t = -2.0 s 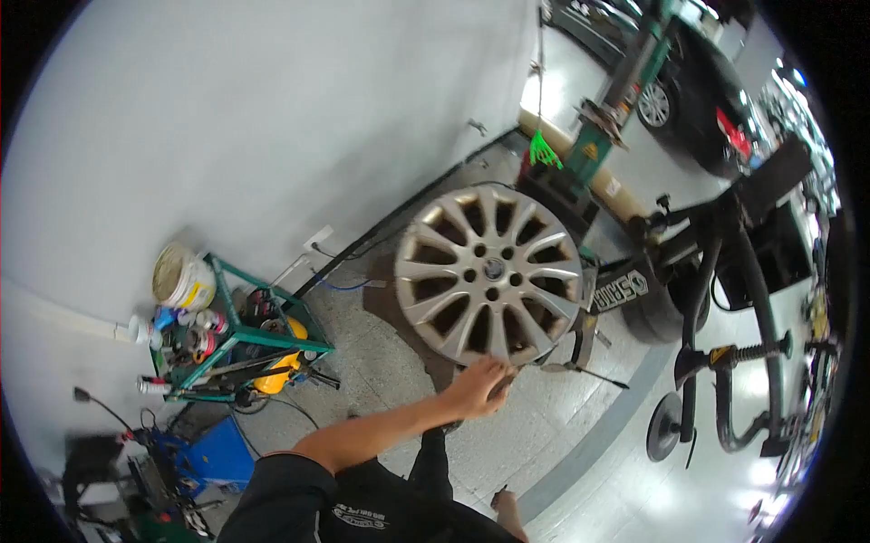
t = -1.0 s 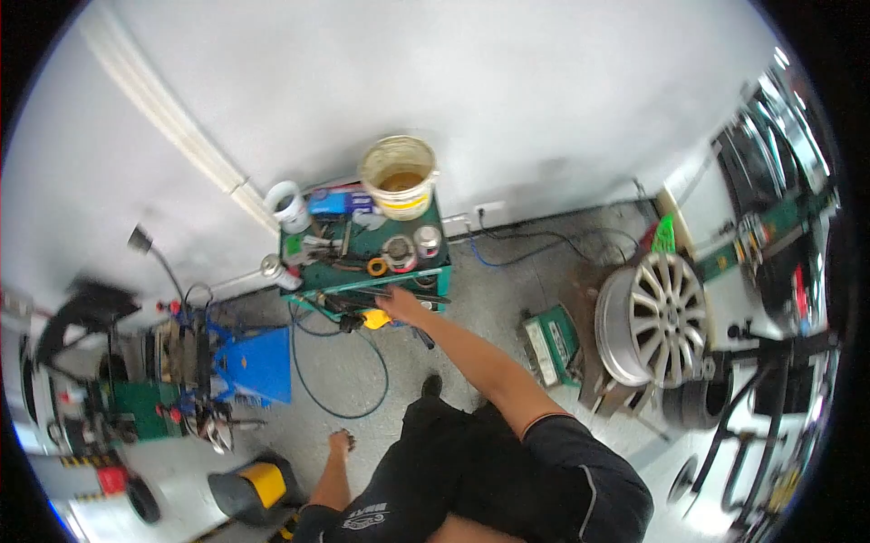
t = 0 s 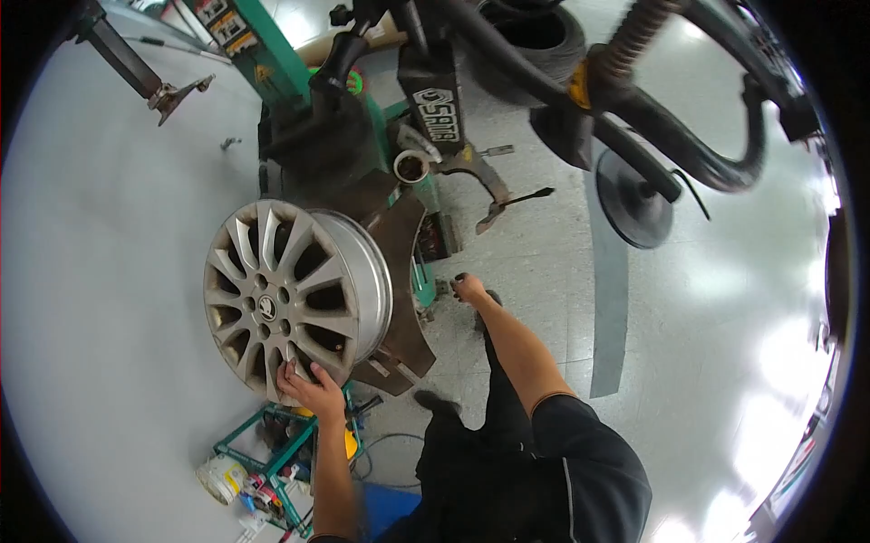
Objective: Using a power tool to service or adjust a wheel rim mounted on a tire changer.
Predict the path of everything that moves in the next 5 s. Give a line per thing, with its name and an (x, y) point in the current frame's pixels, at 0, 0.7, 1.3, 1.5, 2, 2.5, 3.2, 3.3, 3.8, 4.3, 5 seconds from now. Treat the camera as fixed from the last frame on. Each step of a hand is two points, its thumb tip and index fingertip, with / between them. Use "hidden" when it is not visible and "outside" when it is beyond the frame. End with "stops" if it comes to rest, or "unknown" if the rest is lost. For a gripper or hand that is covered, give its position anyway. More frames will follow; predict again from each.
black valve stem puller rod: hidden (443, 270) (390, 309) (294, 323) (290, 309) (279, 329) (263, 326) (271, 317) (304, 291) (375, 330) (422, 302)
left hand: (314, 364)/(294, 360) (323, 372)/(309, 368) (327, 346)/(310, 335) (351, 332)/(343, 310) (352, 317)/(347, 305) (320, 321)/(300, 302) (291, 317)/(271, 305) (295, 308)/(276, 297) (350, 294)/(365, 297) (382, 305)/(376, 297) (393, 374)/(387, 363)
right hand: (452, 281)/(456, 285) (440, 270)/(442, 270) (355, 281)/(360, 259) (226, 346)/(227, 317) (231, 330)/(231, 301) (225, 342)/(212, 314) (223, 335)/(223, 299) (230, 314)/(220, 274) (272, 321)/(292, 305) (337, 376)/(346, 346) (427, 317)/(432, 316)

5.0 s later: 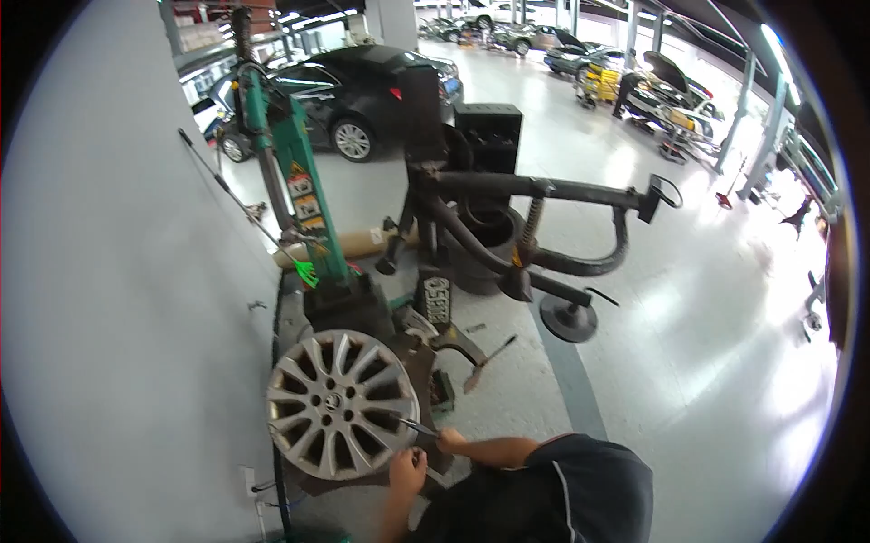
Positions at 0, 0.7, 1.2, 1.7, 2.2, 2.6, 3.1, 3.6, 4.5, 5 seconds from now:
black valve stem puller rod: (428, 430) (417, 424) (434, 449) (434, 471) (415, 479) (439, 412) (449, 408) hidden hidden hidden
left hand: (424, 454)/(417, 451) (417, 403)/(418, 398) (442, 453)/(433, 454) (444, 470)/(438, 469) (455, 454)/(446, 460) (445, 400)/(445, 410) (404, 394)/(390, 393) (407, 394)/(388, 400) (409, 401)/(393, 401) (405, 404)/(388, 409)
right hand: (434, 440)/(437, 442) (422, 458)/(428, 448) (442, 441)/(453, 450) (442, 465)/(449, 471) (456, 450)/(454, 445) (458, 410)/(459, 413) (443, 402)/(449, 404) (434, 376)/(438, 378) (423, 334)/(424, 331) (410, 338)/(411, 336)

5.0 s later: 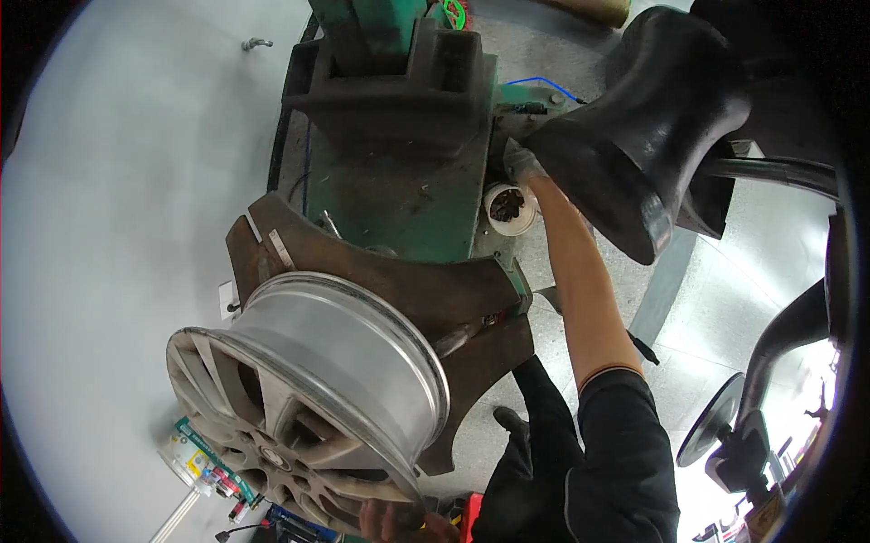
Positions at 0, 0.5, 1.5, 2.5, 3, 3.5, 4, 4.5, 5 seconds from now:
silver alloy wheel rim: (306, 403) (280, 443) (310, 434) stops
cordless drill with wire brush: hidden hidden hidden (295, 466) (424, 518) (446, 504) (445, 476) (448, 476) (441, 478)
left hand: (415, 494)/(382, 482) (418, 517)/(380, 510) (267, 434)/(266, 433) (283, 483)/(290, 474) (398, 528)/(412, 520) (502, 494)/(492, 477) (490, 455)/(480, 446) stops
right hand: (506, 160)/(509, 154) (481, 202)/(482, 194) (567, 450)/(566, 446) (435, 483)/(442, 471) (423, 514)/(417, 502) (451, 497)/(449, 496) (440, 465)/(442, 465) stops

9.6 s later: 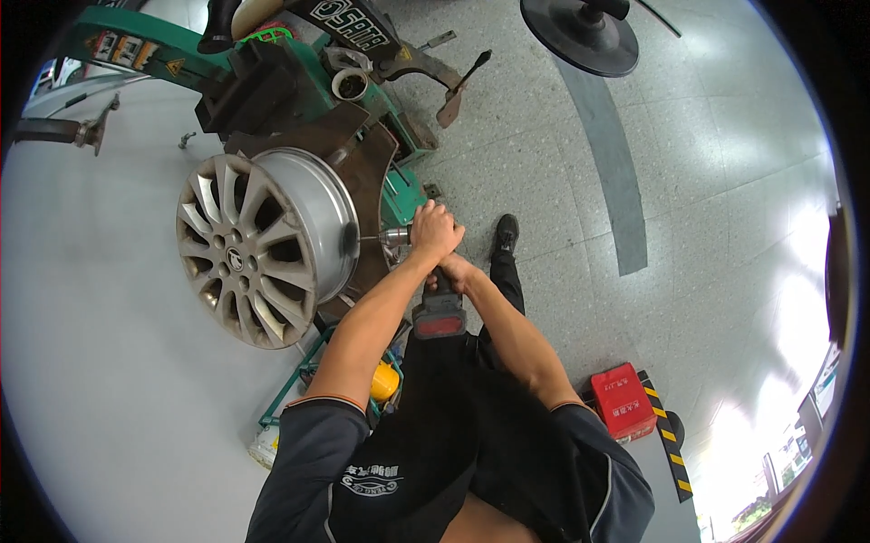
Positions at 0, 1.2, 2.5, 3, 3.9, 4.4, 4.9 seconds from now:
cordless drill with wire brush: (439, 280) (434, 289) (440, 312) (438, 294) (437, 299) (435, 299) (425, 307)
left hand: (457, 226)/(447, 223) (456, 236)/(450, 231) (458, 263)/(443, 254) (450, 243)/(440, 239) (446, 246)/(436, 244) (446, 249)/(436, 247) (430, 261)/(420, 261)
right hand: (420, 255)/(420, 260) (417, 264)/(418, 270) (423, 297)/(427, 299) (418, 279)/(424, 281) (416, 284)/(423, 286) (415, 285)/(422, 286) (407, 299)/(409, 297)

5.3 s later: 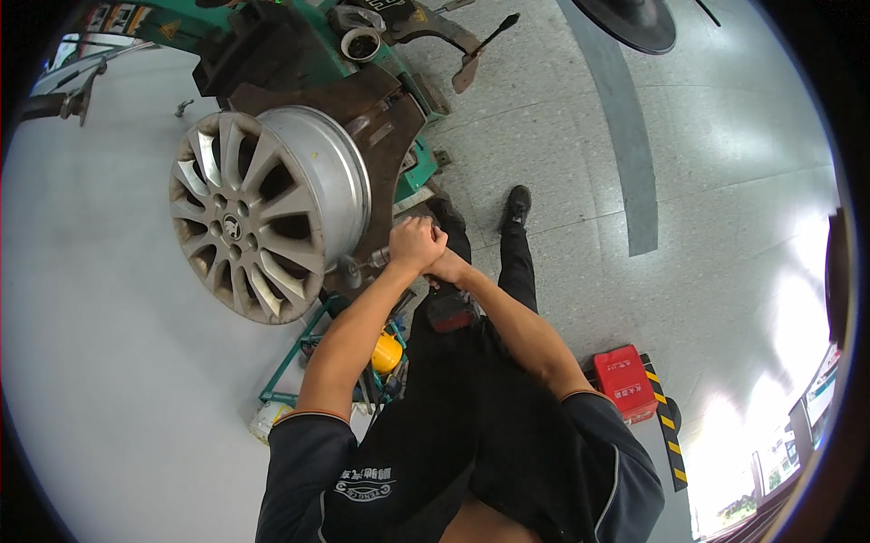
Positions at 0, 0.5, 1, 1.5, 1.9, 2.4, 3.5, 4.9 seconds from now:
cordless drill with wire brush: (434, 278) (420, 280) (433, 266) (415, 271) (438, 257) (449, 234) (425, 295) (413, 290)
left hand: (436, 230)/(428, 226) (427, 229)/(419, 231) (418, 220)/(414, 220) (400, 223)/(395, 223) (426, 208)/(421, 210) (446, 179)/(438, 180) (454, 246)/(446, 243) (454, 261)/(449, 250)
right hand: (412, 269)/(413, 260) (406, 267)/(404, 257) (406, 264)/(413, 255) (392, 267)/(407, 259) (413, 254)/(422, 251) (423, 228)/(429, 222) (412, 271)/(410, 279) (408, 263)/(404, 270)

